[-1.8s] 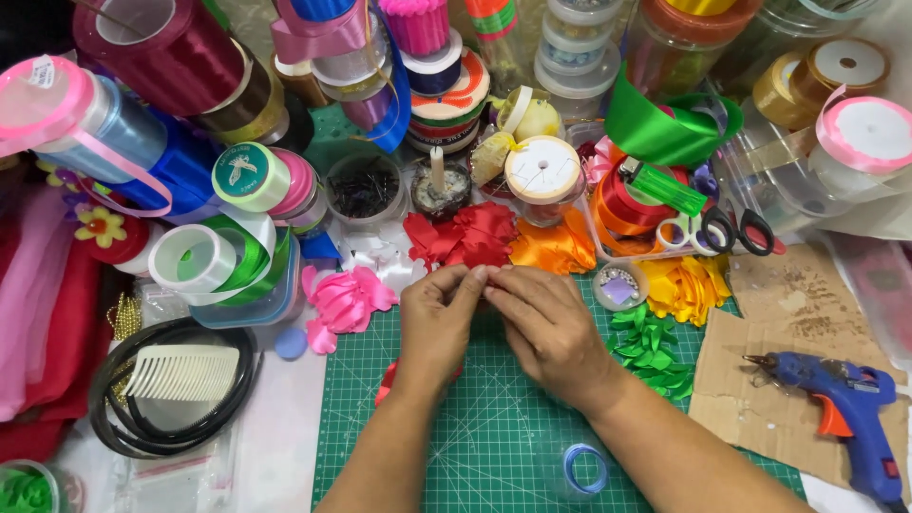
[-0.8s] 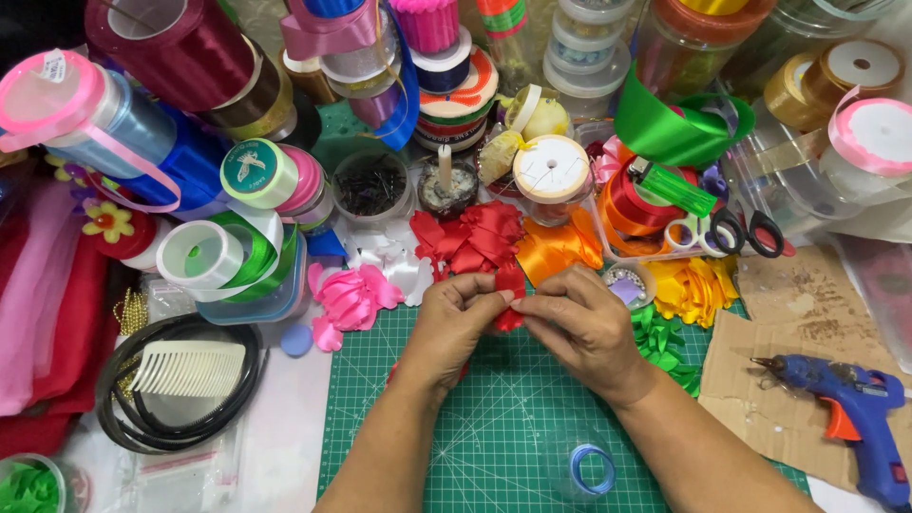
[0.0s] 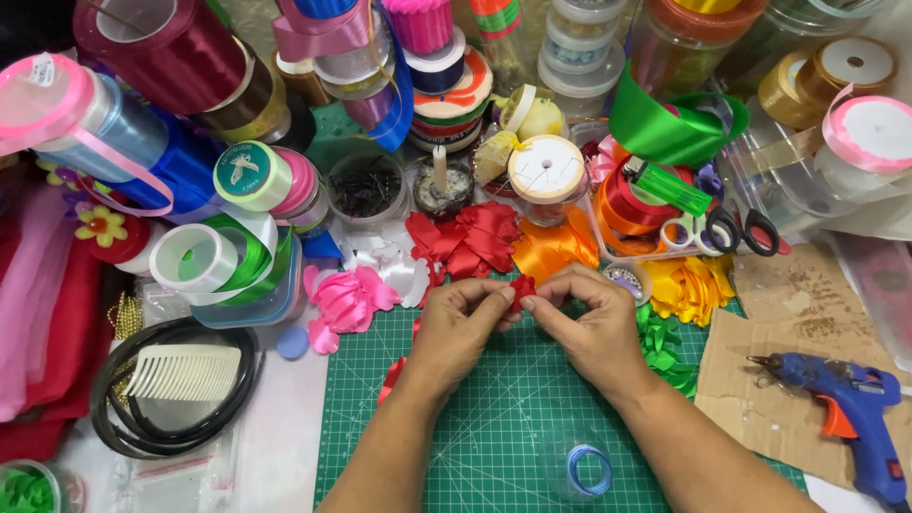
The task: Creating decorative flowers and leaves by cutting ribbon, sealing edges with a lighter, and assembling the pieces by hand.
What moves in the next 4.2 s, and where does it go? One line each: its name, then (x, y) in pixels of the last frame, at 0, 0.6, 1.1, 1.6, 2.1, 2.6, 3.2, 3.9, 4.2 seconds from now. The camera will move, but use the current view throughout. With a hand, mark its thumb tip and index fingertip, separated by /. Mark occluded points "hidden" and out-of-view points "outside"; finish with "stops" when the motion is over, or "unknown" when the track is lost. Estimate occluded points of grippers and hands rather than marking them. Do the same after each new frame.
red satin ribbon petal: (522, 291) (516, 287) (522, 288) (525, 289) (523, 290) (518, 287) (439, 344) hidden hidden
left hand: (516, 290)/(524, 288) (515, 288)/(515, 282) (525, 288)/(525, 284) (529, 293)/(527, 286) (527, 293)/(524, 285) (517, 295)/(514, 285) (439, 371)/(425, 347) (492, 270)/(499, 259) (482, 273)/(492, 282)
right hand: (524, 300)/(531, 300) (516, 310)/(526, 296) (515, 309)/(521, 309) (513, 310)/(514, 311) (514, 307)/(514, 311) (518, 301)/(521, 307) (509, 292)/(495, 268) (503, 299)/(492, 287) (512, 303)/(494, 292)

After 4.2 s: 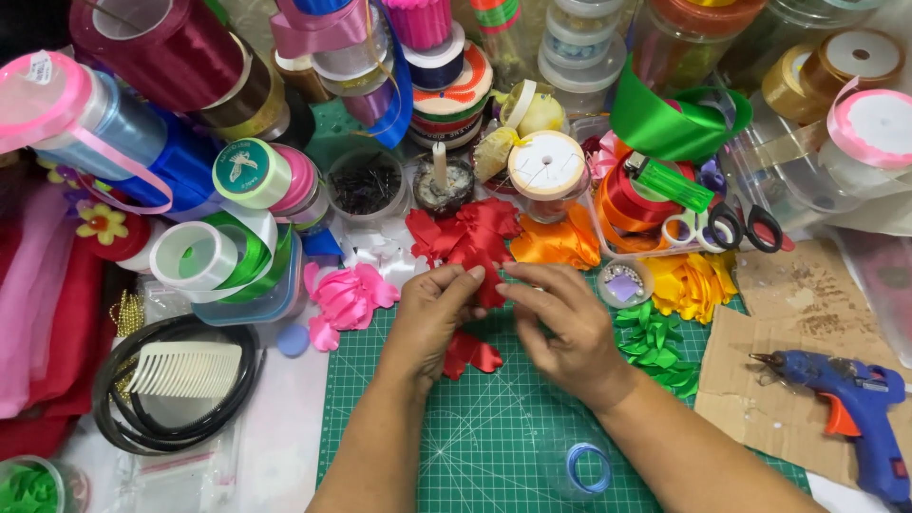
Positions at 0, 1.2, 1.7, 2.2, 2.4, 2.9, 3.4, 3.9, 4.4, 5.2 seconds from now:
red satin ribbon petal: (487, 285) (520, 290) (520, 287) (523, 291) (522, 294) (518, 302) (515, 298) (494, 313) (452, 347) (429, 337)
left hand: (483, 269)/(493, 279) (521, 286)/(524, 276) (522, 292)/(520, 280) (524, 291)/(525, 282) (526, 295)/(527, 284) (524, 304)/(516, 269) (518, 301)/(508, 262) (500, 317)/(498, 291) (447, 361)/(441, 334) (417, 304)/(408, 292)
right hand: (512, 300)/(494, 289) (520, 297)/(529, 293) (519, 300)/(530, 297) (512, 308)/(522, 307) (512, 311)/(521, 314) (507, 321)/(514, 328) (514, 316)/(520, 325) (508, 326)/(506, 319) (468, 269)/(450, 258) (424, 263)/(410, 245)

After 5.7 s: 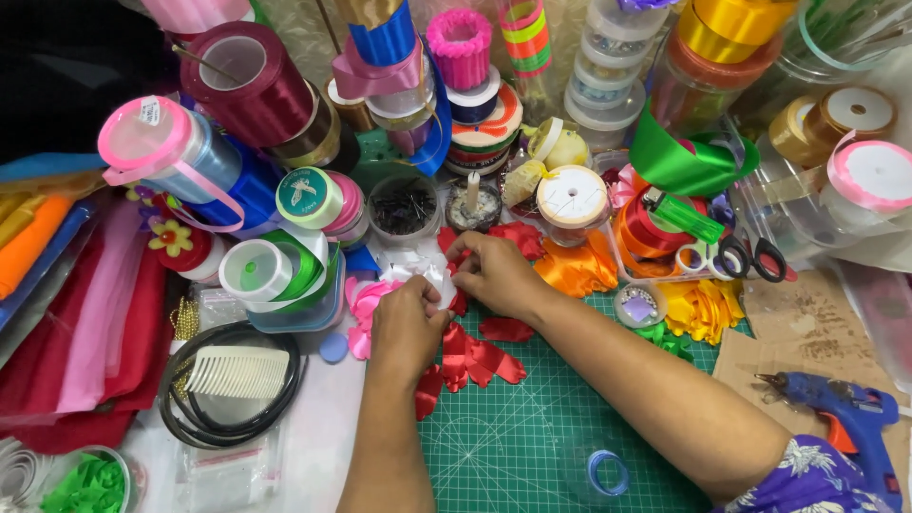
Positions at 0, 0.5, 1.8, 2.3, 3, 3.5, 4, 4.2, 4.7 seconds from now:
red satin ribbon petal: hidden (496, 262) (522, 292) (526, 298) (537, 298) (537, 310) (538, 298) (537, 298) (540, 310)
left hand: (446, 319)/(436, 306) (466, 317)/(468, 306) (514, 292)/(520, 288) (527, 307)/(527, 298) (532, 305)/(534, 290) (539, 304)/(537, 295) (535, 298)/(534, 293) (535, 300)/(536, 295) (538, 304)/(536, 307)
right hand: (457, 279)/(448, 259) (506, 259)/(498, 247) (539, 307)/(529, 305) (538, 315)/(531, 304) (540, 304)/(544, 302) (541, 307)/(545, 307) (534, 312)/(536, 305) (535, 312)/(537, 311) (528, 324)/(530, 321)

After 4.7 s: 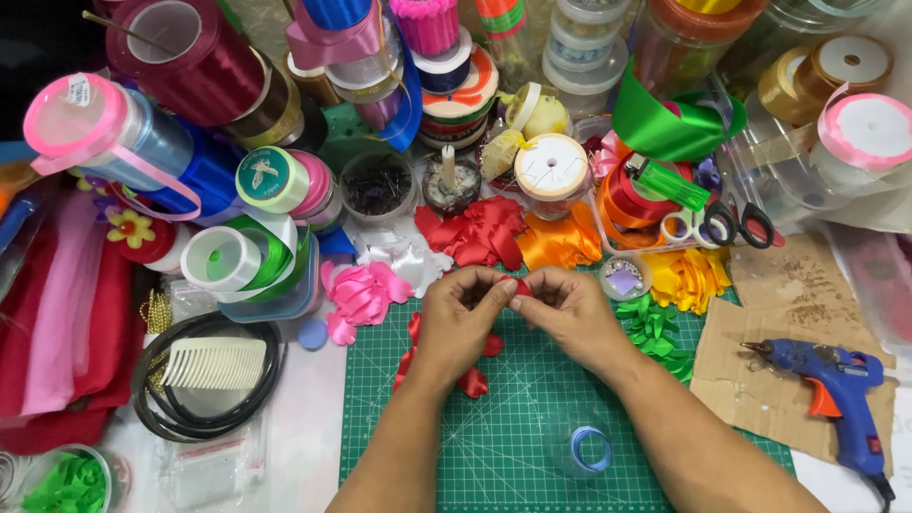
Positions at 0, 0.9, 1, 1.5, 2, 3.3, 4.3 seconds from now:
red satin ribbon petal: (520, 288) (508, 289) (507, 290) (508, 343) stops
left hand: (517, 282)/(516, 285) (510, 278)/(509, 281) (508, 281)/(507, 284) (505, 373)/(492, 328) (501, 277)/(499, 255) (503, 282)/(506, 273) (508, 282)/(513, 278)
right hand: (509, 302)/(511, 299) (513, 301)/(516, 304) (513, 303)/(514, 304) (524, 281)/(501, 274) (527, 272)/(512, 264) (513, 288)/(511, 282) (513, 297)/(518, 285)

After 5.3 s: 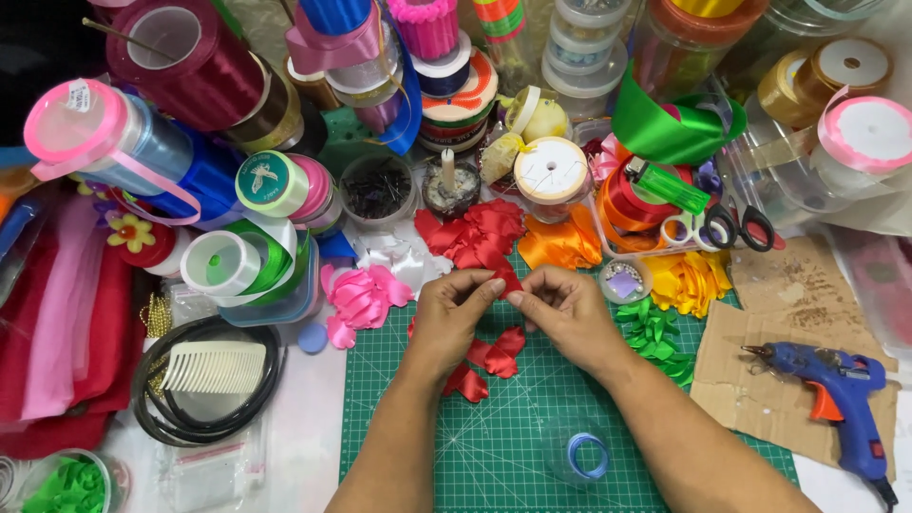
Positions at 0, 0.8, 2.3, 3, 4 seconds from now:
red satin ribbon petal: (507, 281) (509, 351) stops
red satin ribbon petal: hidden (499, 254) (504, 279) stops
left hand: (505, 279)/(511, 278) (513, 388)/(508, 341) (505, 289)/(508, 273) (509, 286)/(512, 282) (507, 278)/(513, 279)
right hand: (511, 297)/(513, 303) (510, 285)/(502, 272) (506, 290)/(508, 286) (512, 289)/(517, 286) (504, 300)/(505, 299)

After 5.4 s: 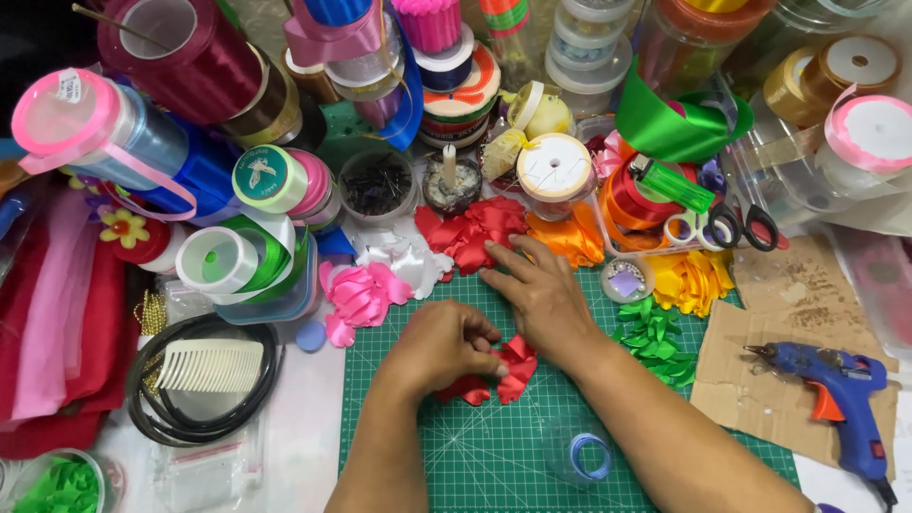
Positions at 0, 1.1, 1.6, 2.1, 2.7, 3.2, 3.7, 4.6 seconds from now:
red satin ribbon petal: (482, 258) (482, 277) (511, 279) (496, 285) (507, 282) (508, 283) (505, 279) (497, 272)
left hand: (501, 371)/(497, 341) (473, 265)/(475, 247) (470, 259)/(472, 248) (488, 281)/(476, 245) (500, 286)/(490, 245) (507, 292)/(488, 245) (500, 279)/(477, 240) (487, 276)/(461, 234)
right hand: (507, 279)/(485, 276) (496, 293)/(481, 277) (522, 287)/(514, 288) (502, 303)/(492, 304) (510, 293)/(521, 252) (510, 297)/(518, 256) (500, 301)/(502, 288) (507, 284)/(502, 280)

